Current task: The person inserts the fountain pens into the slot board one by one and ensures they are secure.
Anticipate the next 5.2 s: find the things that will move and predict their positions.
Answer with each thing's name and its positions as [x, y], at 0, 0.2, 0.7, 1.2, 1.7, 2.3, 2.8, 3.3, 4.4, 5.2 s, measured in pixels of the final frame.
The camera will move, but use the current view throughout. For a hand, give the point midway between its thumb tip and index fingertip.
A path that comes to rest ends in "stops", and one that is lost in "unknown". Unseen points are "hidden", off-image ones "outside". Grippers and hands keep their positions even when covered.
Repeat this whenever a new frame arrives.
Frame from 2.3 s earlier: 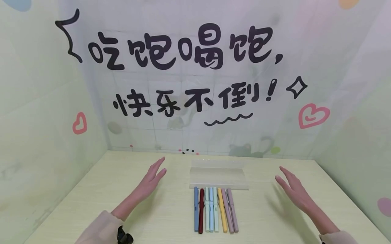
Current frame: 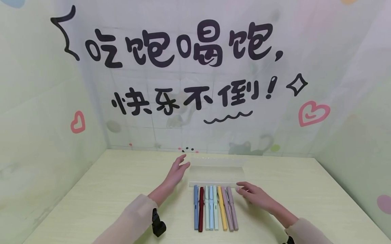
mauve fountain pen: [233, 207] [233, 207] [233, 207] [234, 208] [234, 211] [236, 213] [239, 210] [240, 208] [242, 196] [248, 179]
right hand: [231, 186] [228, 189] [225, 193] [225, 192] [225, 194] [226, 194] [229, 190] [229, 188] [231, 176] [239, 160]

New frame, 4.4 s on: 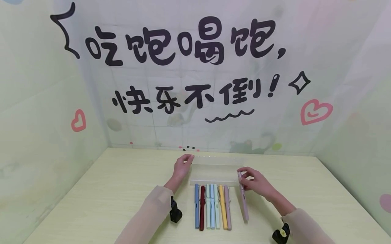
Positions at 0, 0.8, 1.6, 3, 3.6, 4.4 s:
mauve fountain pen: [243, 195] [249, 178] [250, 166] [248, 163] stops
right hand: [233, 175] [241, 159] [244, 148] [242, 149] [240, 151] [239, 150]

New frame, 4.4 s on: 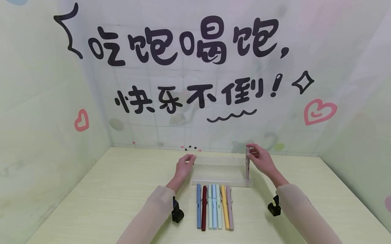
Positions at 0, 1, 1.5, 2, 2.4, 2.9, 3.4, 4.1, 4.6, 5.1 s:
mauve fountain pen: [230, 208] [230, 208] [230, 208] [230, 208] [230, 208] [230, 208] [230, 208] [237, 211] [239, 210] [239, 209]
right hand: [241, 150] [243, 149] [245, 149] [241, 158] [237, 169] [231, 185] [225, 190] [225, 193] [222, 195] [223, 198]

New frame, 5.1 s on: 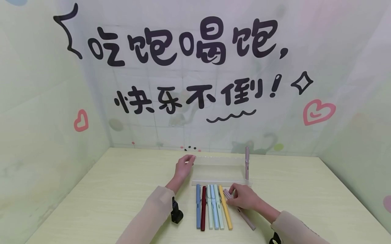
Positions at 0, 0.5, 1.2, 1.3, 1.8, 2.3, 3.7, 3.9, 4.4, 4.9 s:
mauve fountain pen: [239, 209] [241, 207] [242, 198] [241, 197] [239, 191] [239, 182] [245, 161] stops
right hand: [222, 198] [224, 196] [227, 185] [227, 183] [227, 175] [230, 166] [239, 148] [238, 147] [238, 149] [235, 149]

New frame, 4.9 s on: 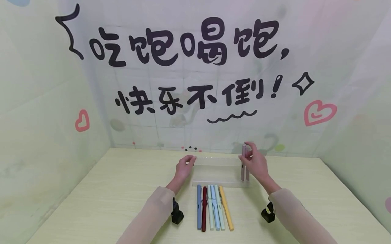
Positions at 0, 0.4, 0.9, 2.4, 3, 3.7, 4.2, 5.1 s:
right hand: [236, 150] [236, 152] [236, 153] [235, 152] [239, 151] [231, 169] [225, 179] [217, 189]

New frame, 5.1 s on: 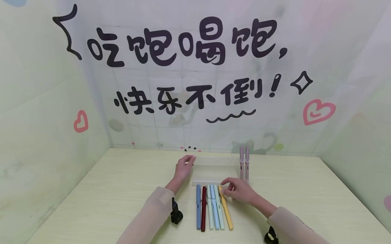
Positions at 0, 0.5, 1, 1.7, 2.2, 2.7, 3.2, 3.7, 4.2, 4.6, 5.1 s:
yellow fountain pen: [226, 207] [226, 207] [232, 207] [234, 209] [234, 207] [232, 204] [230, 200] [229, 196] [234, 188] [235, 182] [237, 175]
right hand: [216, 189] [214, 192] [216, 193] [217, 192] [218, 190] [218, 186] [218, 181] [220, 176] [225, 170] [228, 164] [230, 157]

